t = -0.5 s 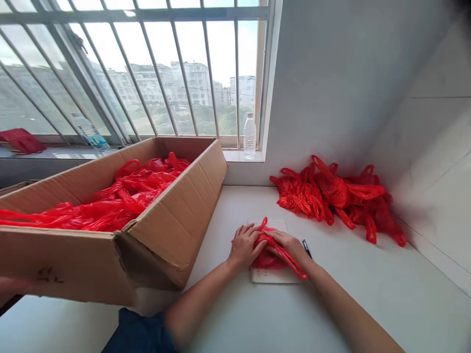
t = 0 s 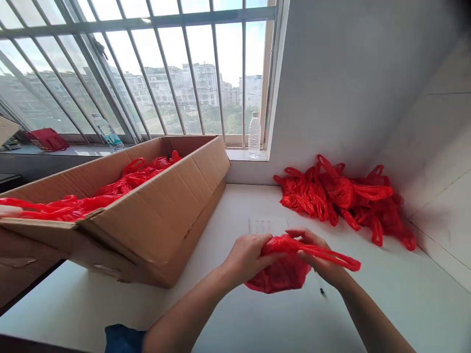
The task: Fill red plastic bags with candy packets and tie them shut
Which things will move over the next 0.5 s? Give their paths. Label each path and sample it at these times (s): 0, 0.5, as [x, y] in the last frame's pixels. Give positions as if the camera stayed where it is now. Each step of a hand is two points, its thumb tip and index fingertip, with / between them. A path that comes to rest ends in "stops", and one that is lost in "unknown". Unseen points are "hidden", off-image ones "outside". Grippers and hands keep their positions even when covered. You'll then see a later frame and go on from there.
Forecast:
red plastic bag: [280, 267] [246, 214]
left hand: [283, 253]/[269, 257] [244, 206]/[236, 217]
right hand: [295, 248]/[289, 236] [318, 239]/[326, 249]

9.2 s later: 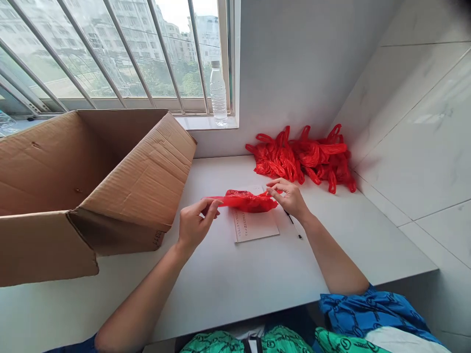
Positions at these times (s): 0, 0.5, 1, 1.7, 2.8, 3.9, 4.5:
red plastic bag: [249, 201] [247, 207] [225, 183] [234, 182] [226, 194] [247, 213] [246, 216]
left hand: [217, 202]/[221, 206] [238, 202]/[242, 196] [208, 181]/[210, 179] [220, 178]/[223, 179] [221, 180]/[224, 186] [248, 210]/[252, 206] [245, 210]/[247, 199]
right hand: [268, 189]/[267, 196] [258, 208]/[258, 198] [271, 193]/[267, 189] [273, 191]/[270, 191] [271, 195]/[272, 201] [249, 209]/[247, 197] [244, 214]/[246, 197]

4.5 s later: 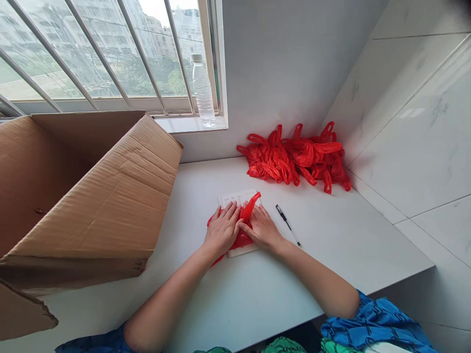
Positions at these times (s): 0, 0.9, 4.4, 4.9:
red plastic bag: [241, 227] [239, 228] [66, 209] [66, 209]
right hand: [239, 225]/[241, 206] [246, 219]/[243, 211] [277, 237]/[268, 233] [298, 156]/[299, 149]

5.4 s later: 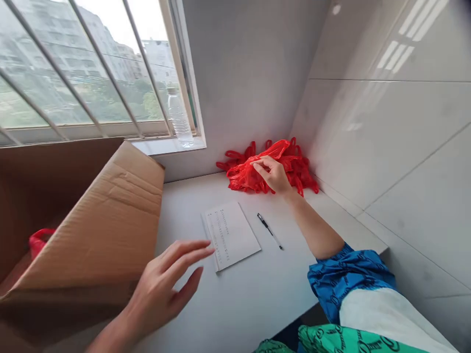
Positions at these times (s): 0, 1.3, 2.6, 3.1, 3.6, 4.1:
red plastic bag: [254, 171] [223, 232] [224, 238] [224, 237] [224, 239] [230, 238]
right hand: [256, 166]/[251, 167] [243, 225]/[236, 219] [228, 238]/[224, 218] [232, 231]/[229, 217] [239, 227]/[235, 220] [237, 222]/[234, 234]

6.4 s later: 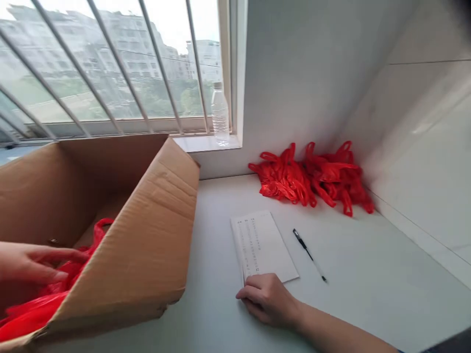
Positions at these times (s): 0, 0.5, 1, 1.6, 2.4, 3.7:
red plastic bag: [325, 176] [325, 176] [332, 176] [293, 211] [262, 231] [263, 247]
right hand: [249, 299]/[240, 300] [257, 284]/[249, 276] [325, 171]/[327, 169] [325, 190]/[313, 195] [272, 244]/[271, 238] [274, 246]/[273, 240]

